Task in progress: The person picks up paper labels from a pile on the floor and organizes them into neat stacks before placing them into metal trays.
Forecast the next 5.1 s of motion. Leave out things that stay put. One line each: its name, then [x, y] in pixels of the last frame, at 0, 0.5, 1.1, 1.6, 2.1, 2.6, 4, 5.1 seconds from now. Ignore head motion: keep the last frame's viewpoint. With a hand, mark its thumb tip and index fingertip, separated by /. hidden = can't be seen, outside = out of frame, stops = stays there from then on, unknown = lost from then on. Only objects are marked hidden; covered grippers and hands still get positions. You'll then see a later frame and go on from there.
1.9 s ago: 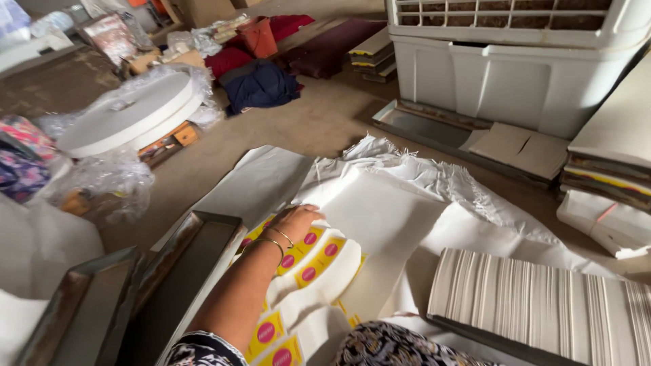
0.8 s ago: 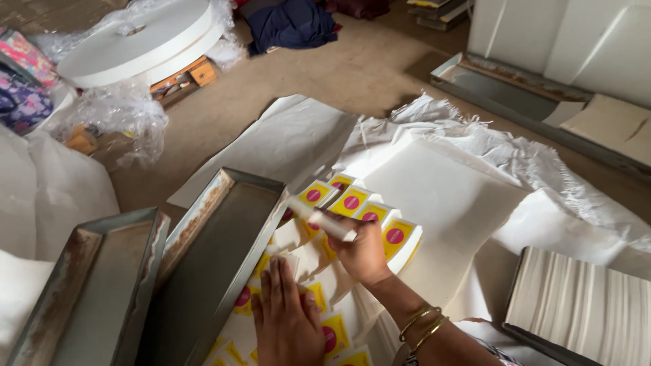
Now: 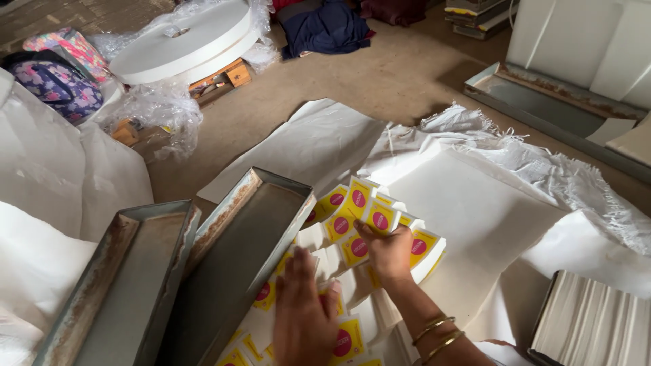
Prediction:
small stack of yellow paper labels: [363, 222] [345, 219] [463, 243] outside outside outside outside outside
long rusty metal tray: [122, 285] [122, 285] [122, 285] [122, 285] [122, 285] [122, 285] outside outside
left hand: [338, 285]/[303, 252] [336, 286]/[302, 245] [341, 287]/[307, 246] outside outside outside outside outside
right hand: [357, 223]/[361, 217] [347, 228]/[354, 230] [464, 240]/[461, 228] outside outside outside outside outside

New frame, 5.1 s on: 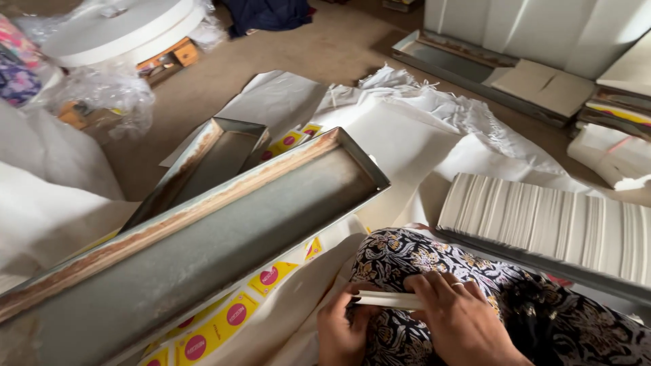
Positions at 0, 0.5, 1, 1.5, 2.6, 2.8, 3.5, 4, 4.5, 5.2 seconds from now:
small stack of yellow paper labels: [392, 300] [391, 295] [394, 292] [425, 293] [400, 283] [471, 271] outside outside outside outside
left hand: [375, 303]/[376, 290] [392, 326]/[364, 273] [330, 287]/[341, 248] [398, 260]/[395, 253] [371, 286]/[384, 272] [444, 271]/[459, 259] [483, 292]/[492, 285] outside outside outside
right hand: [415, 310]/[414, 284] [425, 304]/[411, 268] [431, 306]/[412, 268] [476, 268]/[422, 264] [426, 303]/[420, 269] [501, 304]/[496, 269] outside outside outside outside

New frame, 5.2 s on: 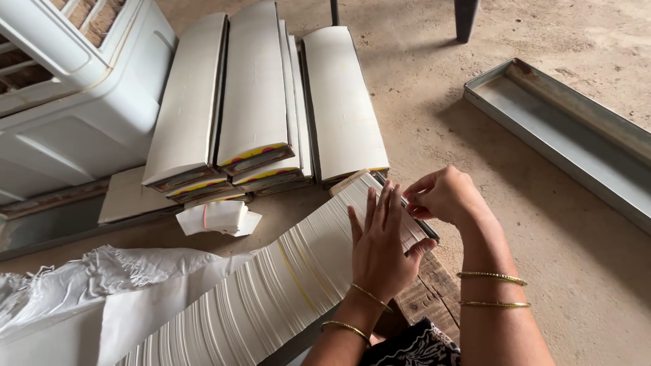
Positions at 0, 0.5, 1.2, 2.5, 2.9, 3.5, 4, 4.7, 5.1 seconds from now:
left hand: [436, 245]/[395, 186] [425, 242]/[387, 187] [430, 239]/[412, 181] outside outside unknown

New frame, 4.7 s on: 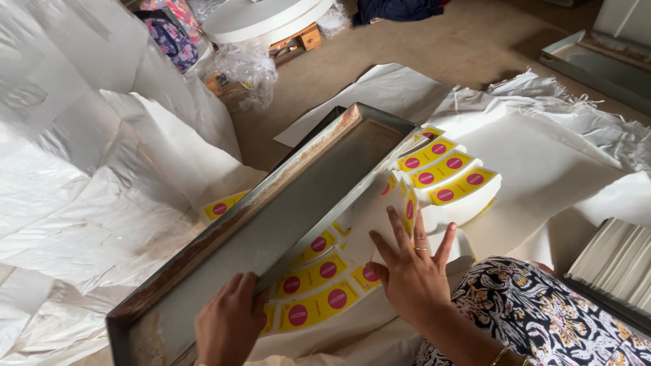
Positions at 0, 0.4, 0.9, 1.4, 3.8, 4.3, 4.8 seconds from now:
long rusty metal tray: [264, 229] [255, 234] [240, 215] [254, 199] [311, 213] stops
left hand: [266, 294]/[256, 277] [252, 269]/[244, 270] [233, 250]/[227, 254] [294, 257]/[268, 230] unknown
right hand: [370, 271]/[374, 231] [364, 276]/[378, 234] [363, 237]/[364, 201] [358, 260]/[354, 224] [487, 180]/[487, 175] [441, 180]/[457, 158] [442, 161]/[457, 157]

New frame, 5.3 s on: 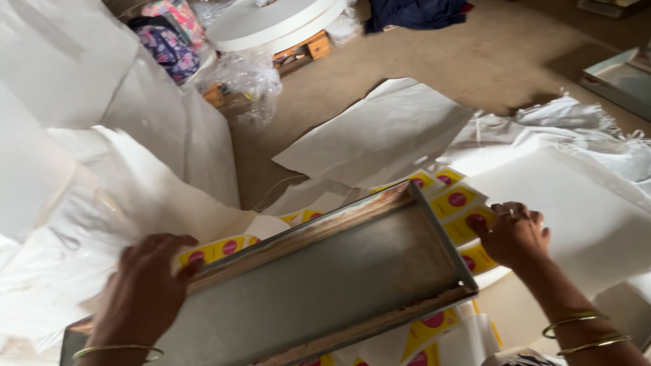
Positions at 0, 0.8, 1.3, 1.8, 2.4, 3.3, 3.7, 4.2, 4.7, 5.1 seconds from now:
bunch of loose yellow and white labels: [224, 247] [236, 251] [231, 245] [261, 222] [269, 176] outside outside outside outside outside
left hand: [199, 260]/[192, 240] [245, 245]/[252, 245] [232, 225]/[236, 219] [275, 217]/[288, 205] [253, 184]/[235, 183] outside outside outside outside outside
right hand: [469, 220]/[495, 209] [547, 259]/[561, 238] [558, 264]/[570, 249] [625, 280]/[627, 266] [620, 304]/[606, 285] unknown

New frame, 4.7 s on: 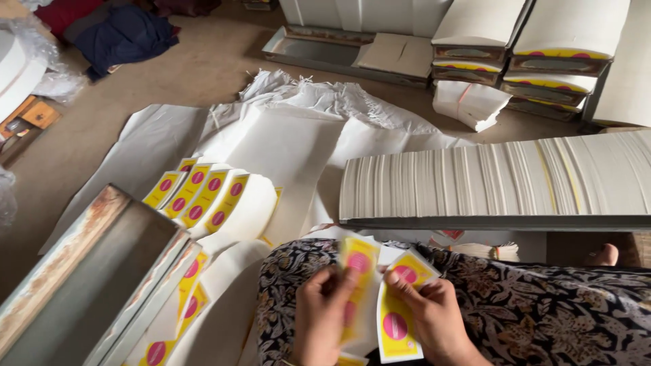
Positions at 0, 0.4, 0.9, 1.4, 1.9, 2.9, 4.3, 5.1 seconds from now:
bunch of loose yellow and white labels: [384, 297] [386, 300] [404, 305] [404, 278] [406, 289] [361, 334] [448, 310] [415, 316]
left hand: [352, 271]/[348, 280] [390, 280]/[381, 274] [357, 272]/[339, 266] [369, 263]/[363, 261] [389, 273]/[393, 271] [393, 258]/[386, 243] [382, 280]/[380, 266] [361, 362]/[337, 326]
right hand: [395, 279]/[386, 281] [427, 264]/[382, 261] [397, 292]/[405, 277] [397, 282]/[417, 236] [442, 247]/[416, 249] [380, 265]/[351, 268] [438, 313]/[435, 292] [403, 321]/[399, 311]

